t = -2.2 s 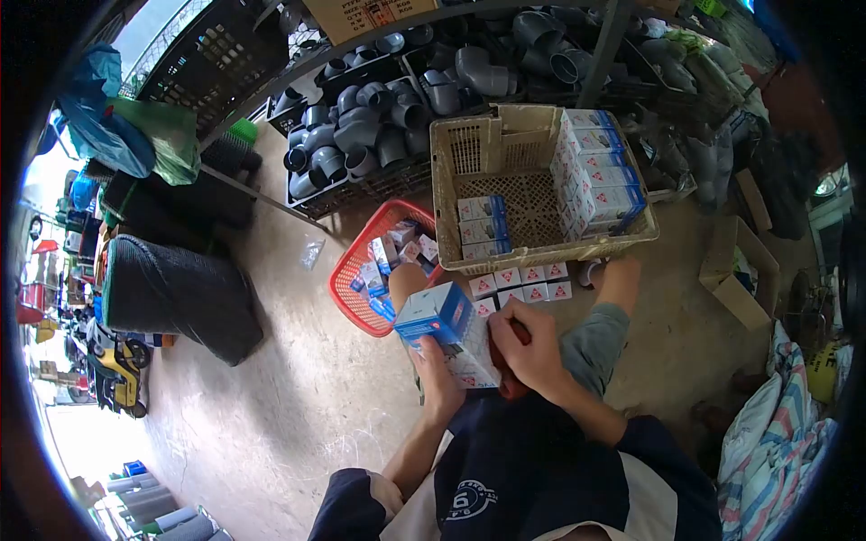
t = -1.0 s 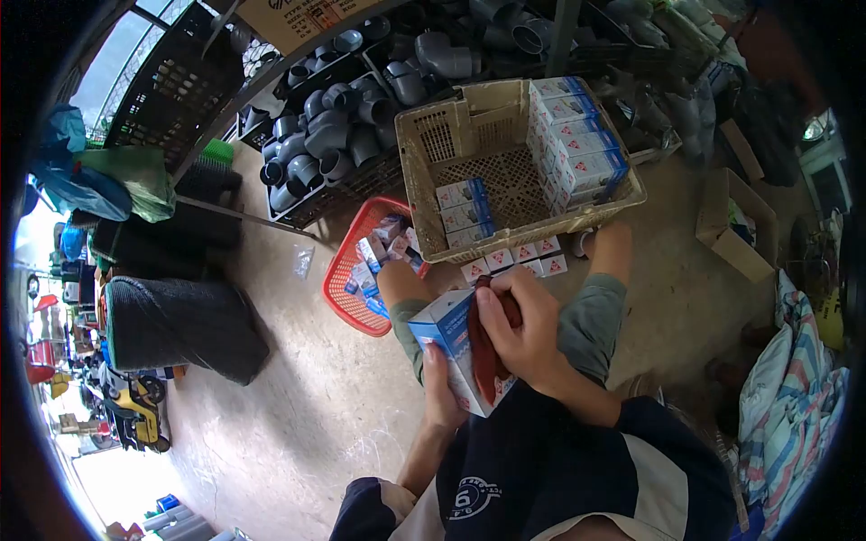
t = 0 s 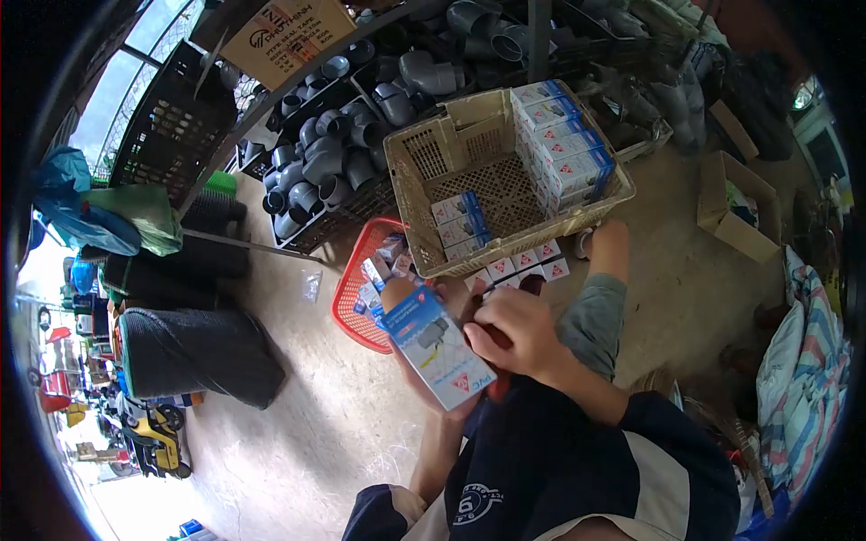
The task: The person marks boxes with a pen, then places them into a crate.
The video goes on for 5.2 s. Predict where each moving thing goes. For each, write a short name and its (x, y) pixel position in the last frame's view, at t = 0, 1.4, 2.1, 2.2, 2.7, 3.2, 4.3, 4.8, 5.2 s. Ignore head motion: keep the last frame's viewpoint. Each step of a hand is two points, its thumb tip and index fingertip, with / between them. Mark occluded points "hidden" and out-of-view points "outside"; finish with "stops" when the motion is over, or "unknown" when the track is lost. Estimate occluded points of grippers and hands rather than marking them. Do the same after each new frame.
blue and white carton: (436, 348) (412, 317) (444, 363) (445, 352) (370, 360) (355, 326) (375, 316) stops
dark red cloth: (498, 338) (484, 312) (445, 335) (463, 324) (539, 341) (531, 346) (519, 323) stops
left hand: (387, 336)/(426, 292) (378, 333)/(394, 297) (485, 363)/(430, 306) (479, 368)/(429, 311) (362, 366)/(374, 354) (359, 320)/(351, 322) (365, 311)/(346, 274) (506, 295)/(504, 262) (509, 300)/(507, 268)
right hand: (468, 327)/(481, 322) (433, 359)/(444, 360) (421, 325)/(431, 320) (433, 303)/(448, 295) (537, 301)/(539, 311) (528, 311)/(533, 318) (495, 300)/(503, 298) stops

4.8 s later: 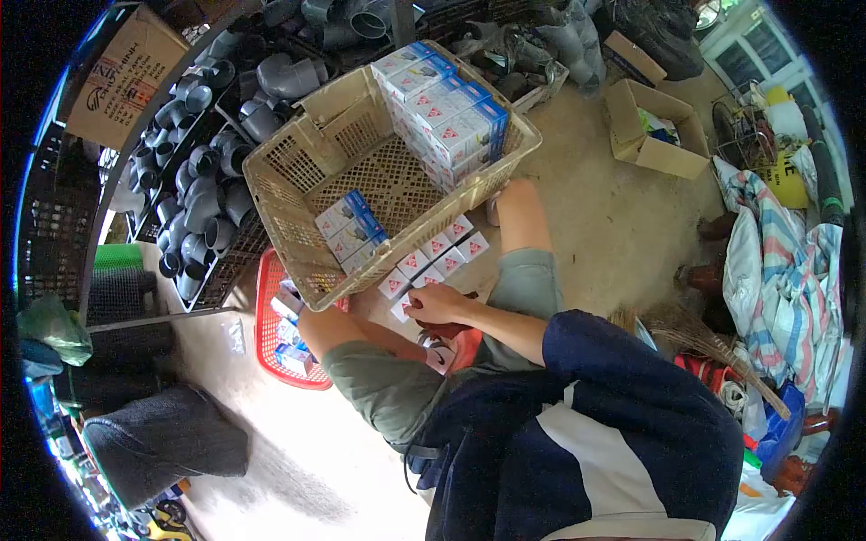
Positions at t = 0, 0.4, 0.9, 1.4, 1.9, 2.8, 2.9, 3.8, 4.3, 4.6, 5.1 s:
blue and white carton: (341, 214) (341, 214) (341, 214) (341, 214) (341, 214) (341, 214) (341, 214) (343, 211) (302, 248) (415, 366) (442, 350)
dark red cloth: (447, 325) (446, 325) (446, 325) (446, 325) (445, 327) (456, 287) (463, 280) (465, 272) (461, 286) (461, 318) (426, 326)
left hand: (406, 313)/(394, 273) (413, 319)/(400, 278) (417, 321)/(405, 281) (426, 323)/(412, 285) (433, 321)/(419, 284) (367, 221)/(357, 187) (349, 235)/(346, 200) (345, 221)/(361, 192) (298, 264)/(250, 220) (354, 358)/(395, 321) (415, 313)/(440, 306)
right hand: (408, 311)/(419, 307) (409, 312)/(422, 307) (407, 311)/(420, 307) (410, 311)/(422, 306) (410, 312)/(421, 308) (407, 300)/(416, 296) (413, 296)/(419, 289) (419, 279)/(427, 274) (410, 299)/(421, 292) (423, 296)/(433, 292) (405, 321)/(421, 319)

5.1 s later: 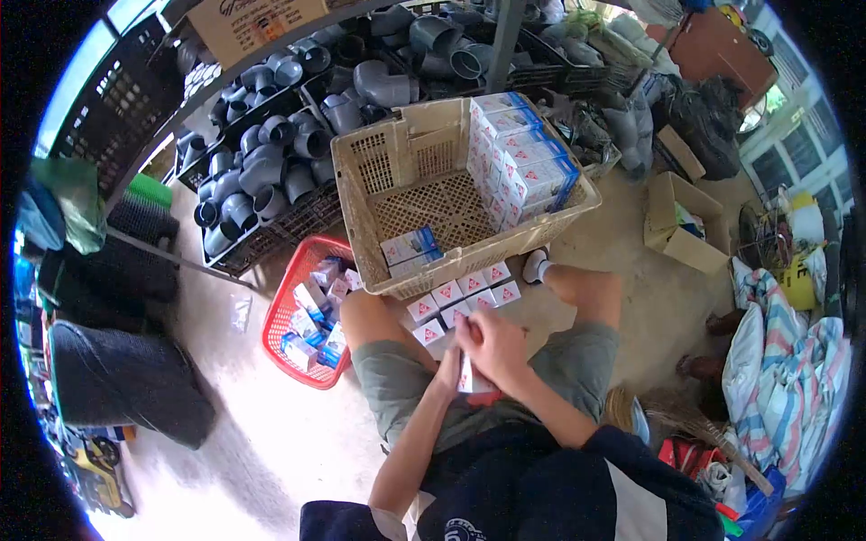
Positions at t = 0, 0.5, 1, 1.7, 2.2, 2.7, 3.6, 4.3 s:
blue and white carton: (475, 368) (479, 363) (482, 364) (468, 336) (478, 361) (481, 360) (473, 357) (466, 335)
dark red cloth: (478, 333) (479, 298) (471, 302) (497, 327) (492, 320) (495, 303) (510, 348) (481, 373)
left hand: (460, 326)/(481, 327) (454, 322)/(486, 326) (458, 325)/(483, 325) (442, 327)/(468, 314) (447, 320)/(481, 318) (452, 325)/(484, 324) (448, 326)/(483, 319) (443, 323)/(473, 320)
right hand: (459, 323)/(474, 326) (459, 292)/(475, 298) (453, 299)/(467, 299) (448, 346)/(461, 347) (476, 306)/(487, 311) (480, 297)/(489, 300) (501, 307)/(506, 318) (463, 362)/(475, 361)

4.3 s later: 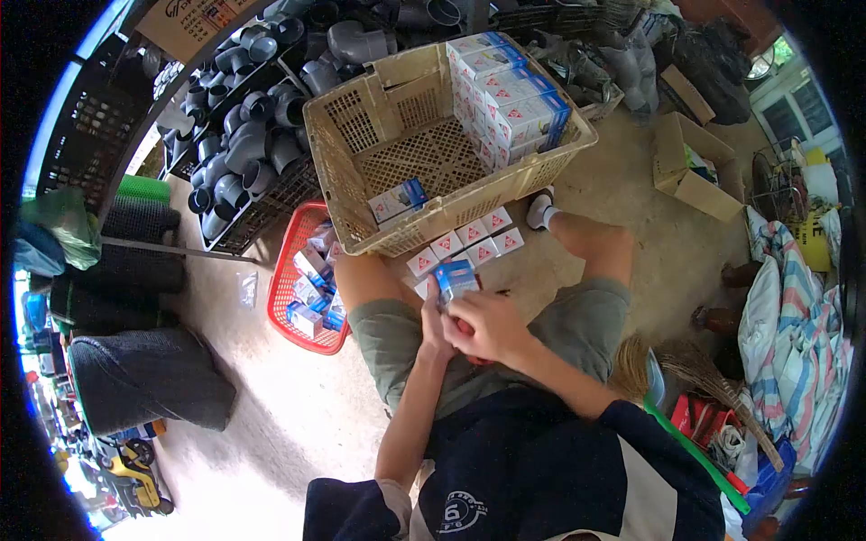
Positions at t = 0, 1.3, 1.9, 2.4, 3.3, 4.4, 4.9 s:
blue and white carton: (457, 289) (479, 328) (469, 335) (453, 288) (460, 289) (445, 291) (470, 303)
dark red cloth: (468, 331) (463, 298) (459, 318) (466, 342) (489, 332) (474, 340) (498, 331)
left hand: (431, 279)/(462, 273) (438, 279)/(474, 270) (435, 283)/(462, 273) (418, 274)/(461, 270) (424, 274)/(461, 263) (414, 275)/(449, 264) (440, 275)/(475, 273)
right hand: (449, 320)/(462, 318) (466, 252)/(478, 258) (449, 285)/(463, 288) (452, 316)/(466, 315) (484, 291)/(493, 290) (461, 311)/(472, 307) (493, 292)/(498, 295)

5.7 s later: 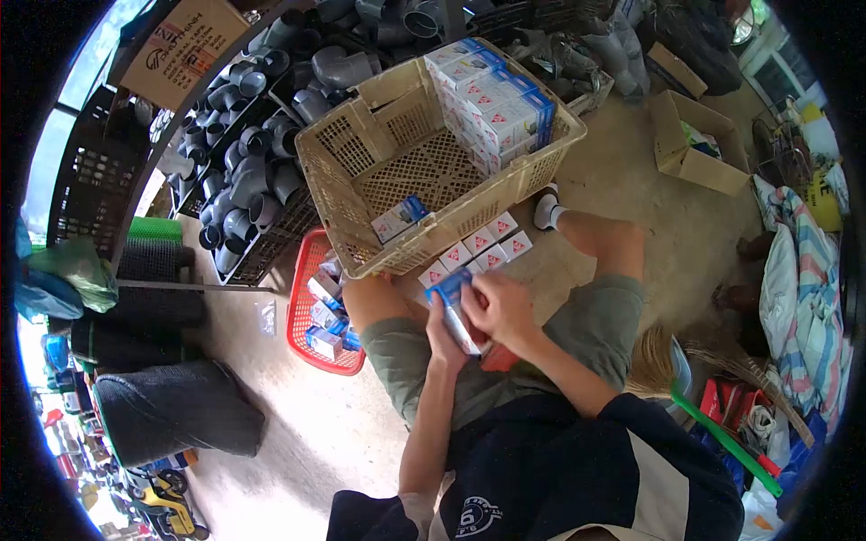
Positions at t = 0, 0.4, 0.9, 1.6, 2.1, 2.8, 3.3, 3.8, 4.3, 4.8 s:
blue and white carton: (457, 311) (437, 298) (434, 303) (443, 309) (436, 300) (484, 316) (376, 369) (318, 348) (338, 353) (342, 346)
dark red cloth: (486, 316) (487, 312) (468, 351) (478, 334) (473, 331) (485, 288) (539, 293) (524, 302) (509, 305) (508, 310)
left hand: (431, 292)/(469, 281) (411, 301)/(438, 293) (400, 299)/(433, 277) (413, 300)/(447, 279) (406, 301)/(443, 284) (512, 334)/(478, 290) (374, 398)/(369, 342) (321, 341)/(305, 347) (348, 353)/(322, 350) (349, 356)/(325, 338)
right hand: (463, 292)/(478, 293) (435, 322)/(447, 319) (454, 327)/(466, 324) (465, 299)/(479, 303) (457, 293)/(469, 298) (466, 268)/(478, 265) (521, 262)/(528, 267) (508, 274)/(516, 274) (488, 282)/(499, 284) (487, 289)/(499, 289)

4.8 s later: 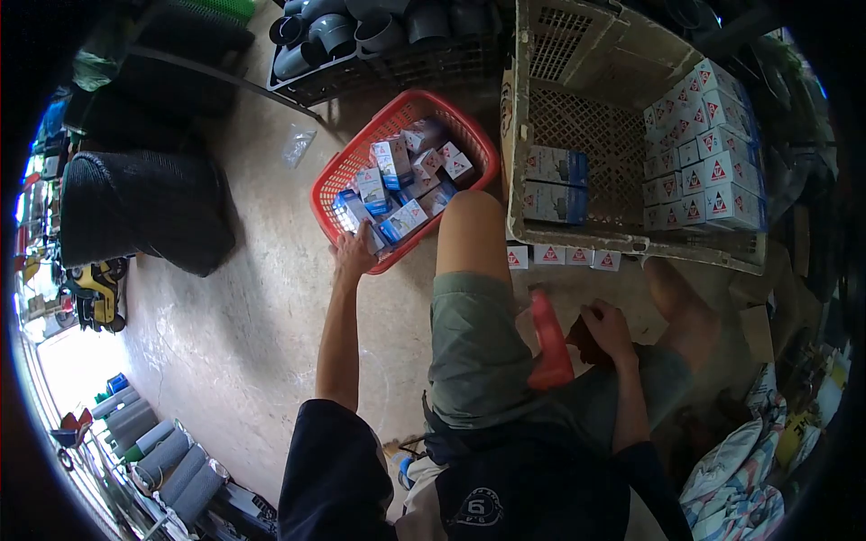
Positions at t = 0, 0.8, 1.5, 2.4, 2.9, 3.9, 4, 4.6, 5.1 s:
blue and white carton: (375, 237) (373, 235) (369, 235) hidden hidden (381, 281) stops
blue and white carton: (556, 166) (556, 166) (556, 166) (556, 166) (567, 143) (547, 326) (550, 318) (554, 366) (559, 358)
dark red cloth: (586, 339) (584, 337) (581, 335) (601, 327) (615, 325) (582, 384) (566, 387) (580, 352) (593, 355)
left hand: (380, 256)/(364, 220) (390, 247)/(366, 217) (390, 251)/(363, 224) (600, 172)/(636, 166) (566, 163)/(591, 138) (527, 300)/(574, 307) (524, 302)/(565, 312) (551, 317)/(579, 313) (554, 316)/(584, 315)
right hand: (585, 307)/(590, 311) (580, 307)/(587, 313) (573, 307)/(581, 311) (561, 311)/(568, 309) (580, 300)/(585, 302) (599, 363)/(597, 356) (556, 383)/(569, 372) (573, 324)/(592, 338) (601, 317)/(608, 328)

